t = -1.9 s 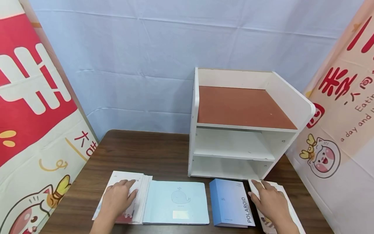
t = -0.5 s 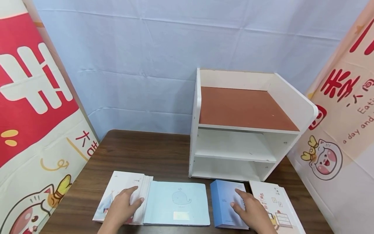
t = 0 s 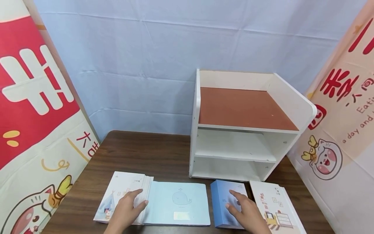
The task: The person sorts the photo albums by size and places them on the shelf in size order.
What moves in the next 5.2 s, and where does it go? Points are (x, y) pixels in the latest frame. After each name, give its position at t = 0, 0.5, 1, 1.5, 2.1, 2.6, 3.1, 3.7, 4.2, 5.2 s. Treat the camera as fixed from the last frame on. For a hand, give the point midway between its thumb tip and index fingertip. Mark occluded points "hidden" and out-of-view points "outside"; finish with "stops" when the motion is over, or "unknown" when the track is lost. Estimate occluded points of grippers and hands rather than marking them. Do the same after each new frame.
left hand: (149, 195) (153, 197) (156, 200) (158, 201) (157, 204) (158, 205) (156, 210) (155, 209) (155, 209) (155, 206)
right hand: (231, 197) (223, 198) (215, 199) (211, 202) (208, 207) (203, 209) (204, 208) (210, 206) (211, 209) (205, 212)

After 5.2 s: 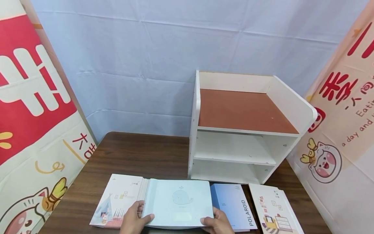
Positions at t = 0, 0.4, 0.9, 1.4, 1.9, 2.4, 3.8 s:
light blue whale album stack: (179, 203) (181, 202) (188, 200) (197, 198) (201, 196) (209, 194) (224, 187)
left hand: (153, 210) (156, 208) (163, 205) (170, 202) (174, 199) (179, 197) (193, 190)
right hand: (204, 216) (209, 213) (216, 210) (227, 204) (233, 203) (242, 202) (256, 194)

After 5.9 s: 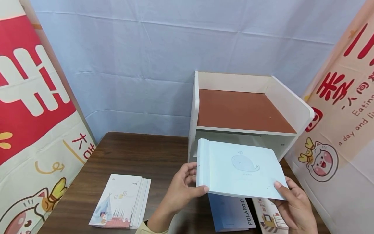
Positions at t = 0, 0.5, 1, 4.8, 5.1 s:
light blue whale album stack: (241, 169) (245, 165) (251, 162) (255, 107) (254, 106)
left hand: (208, 175) (212, 171) (214, 167) (226, 112) (226, 109)

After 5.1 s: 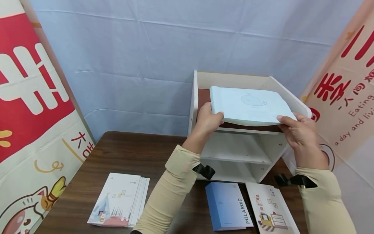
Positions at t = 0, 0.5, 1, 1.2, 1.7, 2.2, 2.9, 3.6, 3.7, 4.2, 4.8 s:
light blue whale album stack: (251, 106) (248, 108) (243, 110) stops
left hand: (224, 109) (223, 114) (227, 119) (227, 123) (226, 121) (226, 122) (228, 136) (220, 154) (220, 156) (213, 165) (198, 174)
right hand: (283, 113) (280, 113) (274, 115) (273, 117) (271, 121) (270, 120) (269, 133) (256, 153) (253, 156) (243, 168) (233, 177)

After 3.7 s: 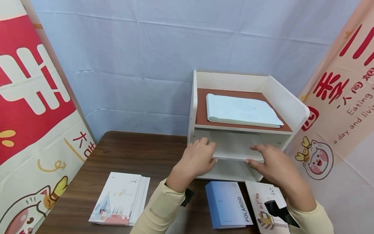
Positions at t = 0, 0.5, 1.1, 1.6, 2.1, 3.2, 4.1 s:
left hand: (219, 154) (213, 163) (198, 173) (189, 175) (180, 176) (160, 182) (139, 188)
right hand: (252, 154) (242, 166) (232, 175) (226, 179) (218, 183) (208, 189) (184, 197)

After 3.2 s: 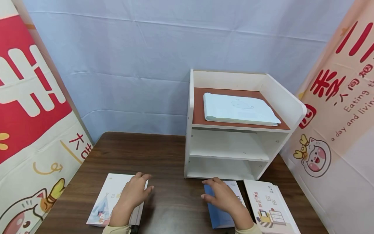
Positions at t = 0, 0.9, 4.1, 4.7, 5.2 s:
left hand: (158, 183) (137, 189) (104, 209) (106, 207) (110, 207)
right hand: (206, 189) (182, 197) (144, 207) (142, 206) (141, 207)

